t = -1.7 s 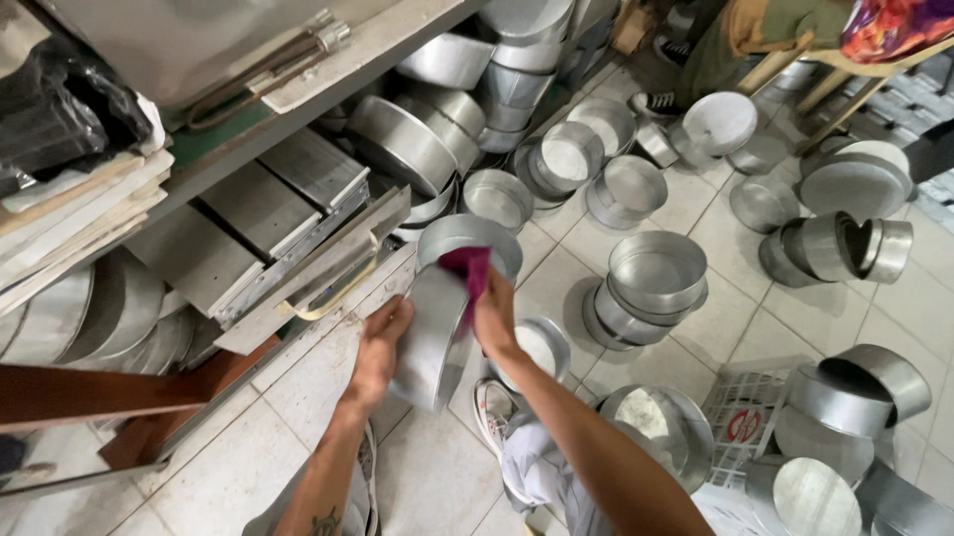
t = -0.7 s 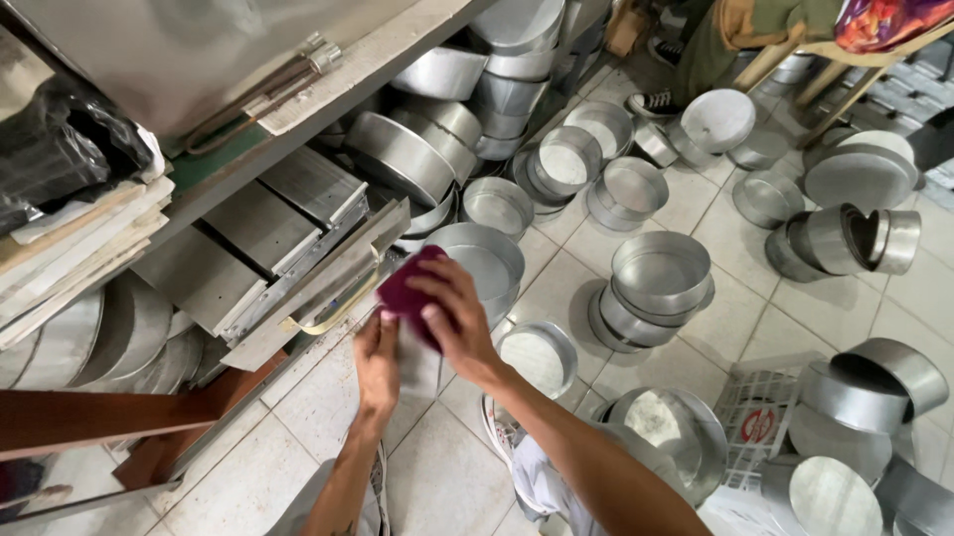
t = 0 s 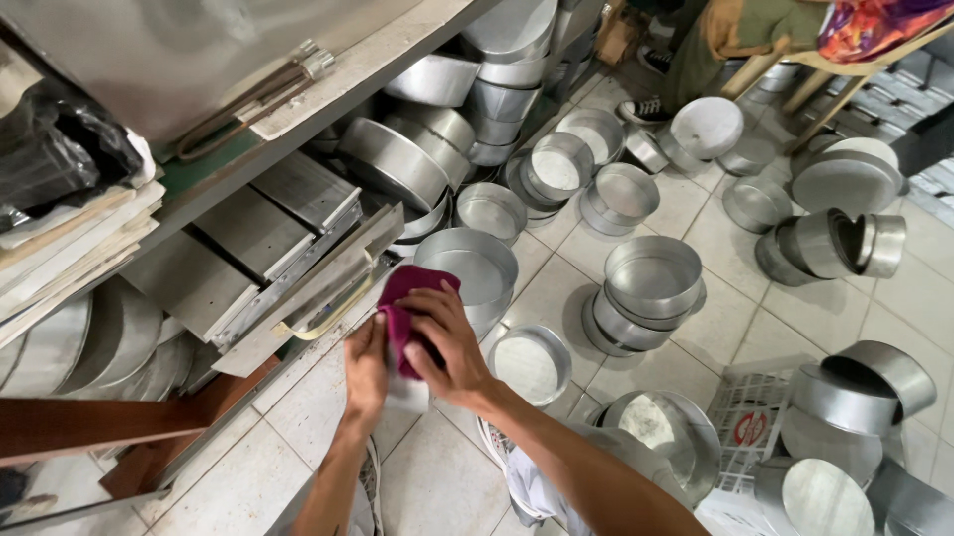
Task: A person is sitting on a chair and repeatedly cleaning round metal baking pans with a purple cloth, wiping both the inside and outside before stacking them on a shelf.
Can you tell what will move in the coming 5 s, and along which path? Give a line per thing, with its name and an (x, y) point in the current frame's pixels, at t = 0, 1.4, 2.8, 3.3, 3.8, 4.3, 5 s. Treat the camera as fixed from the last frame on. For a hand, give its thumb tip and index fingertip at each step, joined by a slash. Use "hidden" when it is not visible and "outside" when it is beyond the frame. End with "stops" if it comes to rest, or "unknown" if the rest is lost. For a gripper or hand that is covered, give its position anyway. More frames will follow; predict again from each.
round metal baking pan: (407, 354) (424, 363) (413, 335) (435, 342) (421, 343) (406, 322) (435, 339)
purple cloth: (408, 305) (438, 317) (428, 300) (403, 323) (430, 355) (406, 366) (408, 348)
left hand: (388, 316)/(408, 340) (412, 334)/(414, 367) (371, 323)/(365, 284) (383, 328)/(380, 285) (396, 341)/(389, 288) (378, 322)/(358, 276) (401, 319)/(389, 289)
right hand: (407, 342)/(396, 332) (438, 289)/(420, 280) (456, 276)/(449, 280) (405, 388)/(381, 367) (428, 386)/(416, 375) (409, 382)/(394, 374) (391, 347)/(391, 344)

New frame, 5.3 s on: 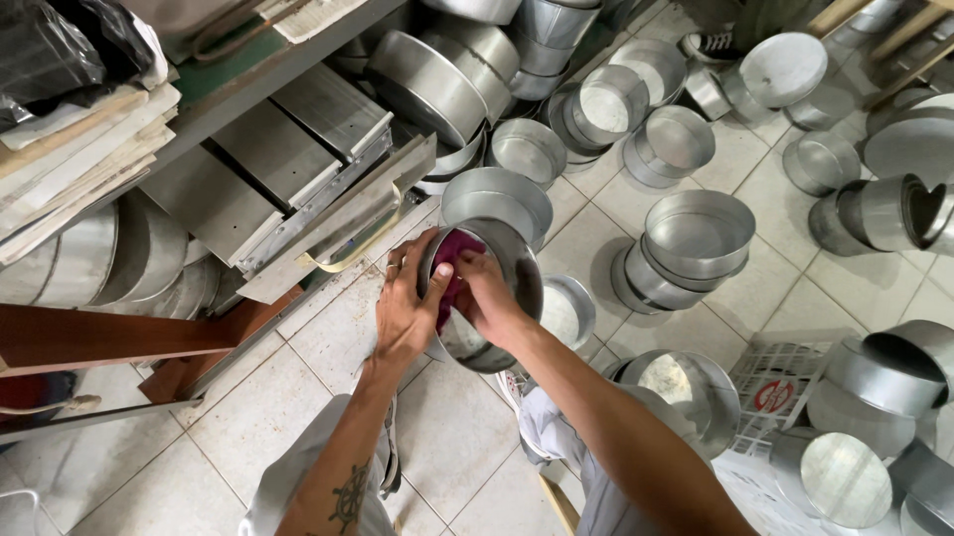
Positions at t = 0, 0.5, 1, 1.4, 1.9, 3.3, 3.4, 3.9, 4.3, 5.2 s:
round metal baking pan: (481, 295) (488, 300) (443, 270) (420, 270) (466, 286) (454, 305) (453, 300) (451, 284) (445, 277) (436, 272)
purple cloth: (452, 265) (479, 252) (430, 307) (416, 322) (444, 265) (459, 294) (449, 328) (447, 295) (431, 308) (441, 279)
left hand: (447, 264)/(435, 230) (464, 277)/(444, 234) (431, 258)/(397, 222) (390, 263)/(365, 215) (435, 269)/(418, 223) (436, 282)/(421, 234) (437, 284)/(421, 233) (424, 272)/(409, 217) (422, 265)/(403, 217) (413, 265)/(393, 212)
right hand: (444, 254)/(446, 258) (491, 234)/(490, 243) (417, 320)/(422, 320) (422, 335)/(425, 336) (438, 266)/(430, 258) (477, 304)/(474, 301) (467, 339)/(466, 333) (454, 334)/(432, 320) (424, 341)/(412, 339) (446, 315)/(447, 308)

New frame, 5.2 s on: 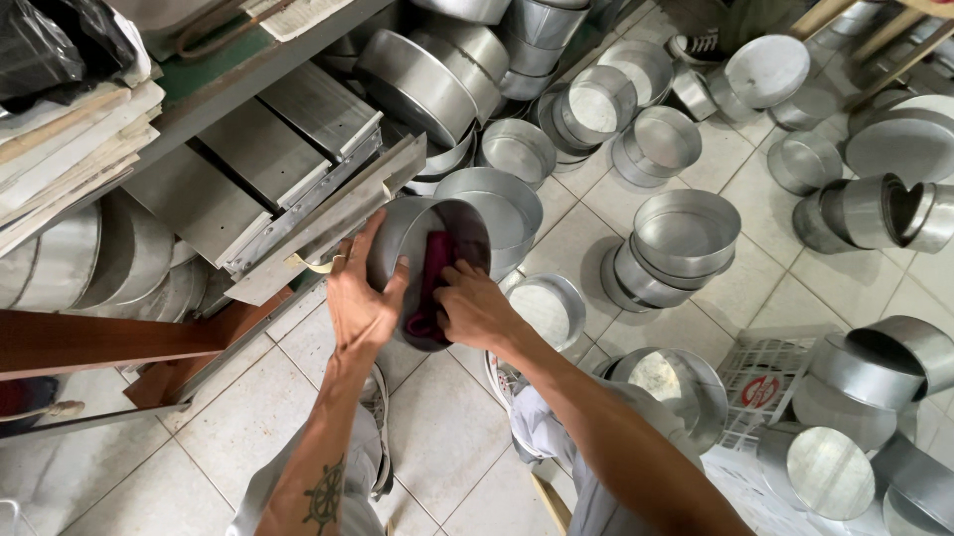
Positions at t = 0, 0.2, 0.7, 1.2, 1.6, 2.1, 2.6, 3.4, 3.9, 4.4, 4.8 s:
round metal baking pan: (428, 271) (437, 272) (429, 280) (438, 279) (470, 260) (422, 245) (445, 263) (469, 282) (450, 266) (443, 272) (467, 282)
purple cloth: (432, 278) (426, 308) (436, 279) (425, 359) (474, 265) (403, 290) (417, 334) (445, 242) (420, 249) (425, 319) (434, 266)
left hand: (404, 264)/(384, 211) (413, 269)/(390, 219) (411, 263)/(389, 218) (424, 271)/(401, 222) (464, 306)/(427, 238) (370, 231)/(337, 202) (412, 255)/(385, 218) (430, 254)/(413, 216) (408, 242)/(390, 208) (418, 258)/(389, 215) (430, 250)/(412, 214)
right hand: (438, 315)/(439, 308) (420, 341)/(413, 336) (455, 316)/(443, 307) (410, 335)/(398, 335) (496, 198)/(480, 223) (409, 334)/(385, 310) (415, 310)/(412, 318) (453, 262)/(444, 232) (412, 311)/(384, 293) (444, 319)/(440, 314) (420, 260)/(413, 239)

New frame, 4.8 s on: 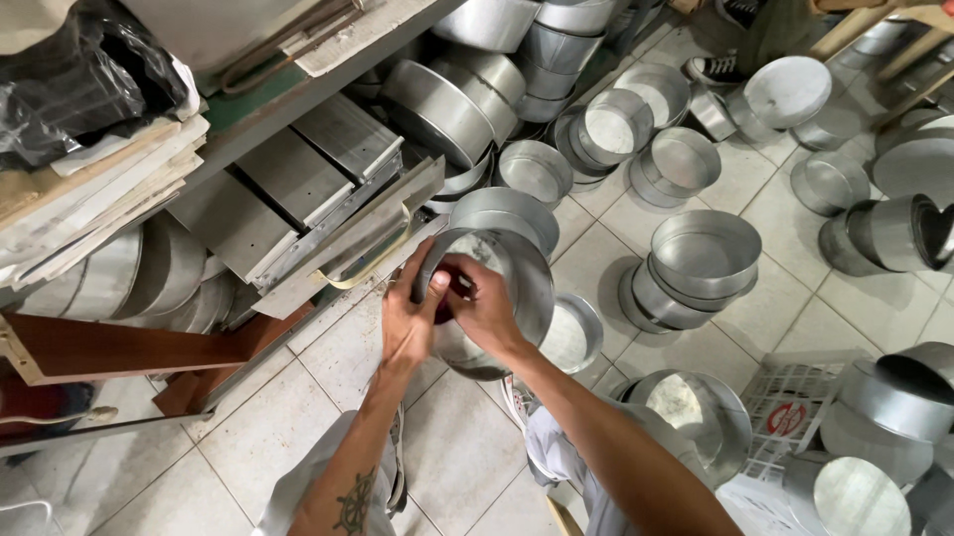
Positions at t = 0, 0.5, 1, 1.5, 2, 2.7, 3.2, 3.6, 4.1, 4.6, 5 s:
round metal baking pan: (483, 302) (459, 290) (445, 278) (448, 281) (460, 282) (452, 270) (451, 281) (473, 284) (485, 295) (478, 296) (481, 302)
purple cloth: (452, 286) (439, 345) (438, 334) (448, 334) (442, 272) (417, 261) (460, 273) (455, 244) (457, 248) (454, 246) (446, 259)
left hand: (448, 271)/(432, 236) (436, 279)/(410, 239) (419, 269)/(388, 223) (424, 275)/(392, 230) (421, 264)/(398, 228) (392, 253)/(383, 224) (422, 263)/(393, 229) (425, 265)/(411, 233) (433, 262)/(426, 235) stops
right hand: (438, 281)/(432, 260) (452, 339)/(442, 336) (457, 336)/(451, 336) (463, 336)/(465, 339) (458, 265)/(447, 255) (440, 294)/(426, 281) (462, 303)/(472, 290) (447, 279)/(438, 244) (463, 287)/(450, 251) (452, 317)/(433, 265) (429, 326)/(419, 322)

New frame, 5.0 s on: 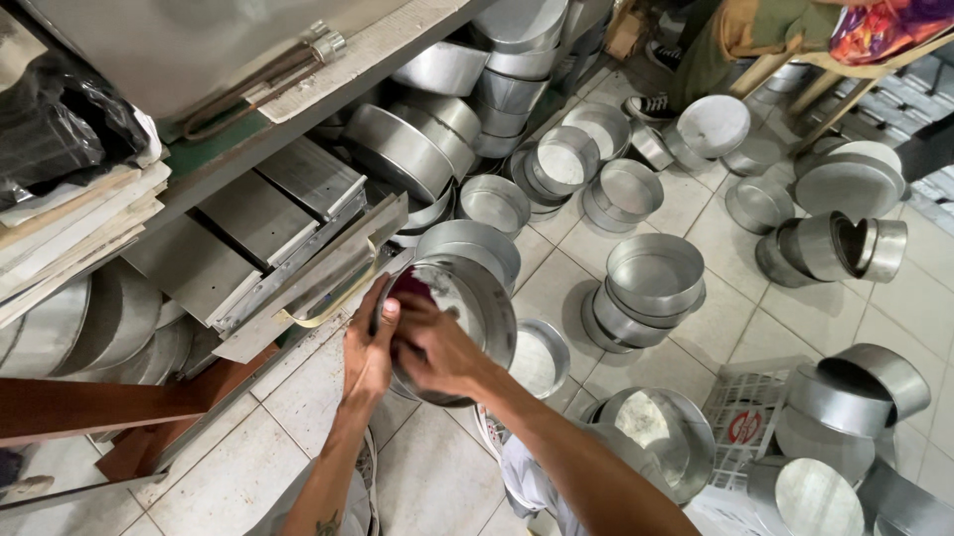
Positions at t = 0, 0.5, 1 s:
round metal baking pan: (446, 328) (432, 326) (424, 293)
purple cloth: (410, 287) (435, 308) (416, 366)
left hand: (392, 289)/(383, 262) (413, 307)/(388, 268) (406, 305)/(373, 261)
right hand: (395, 355)/(385, 351) (450, 333)/(446, 319) (403, 349)/(391, 356)

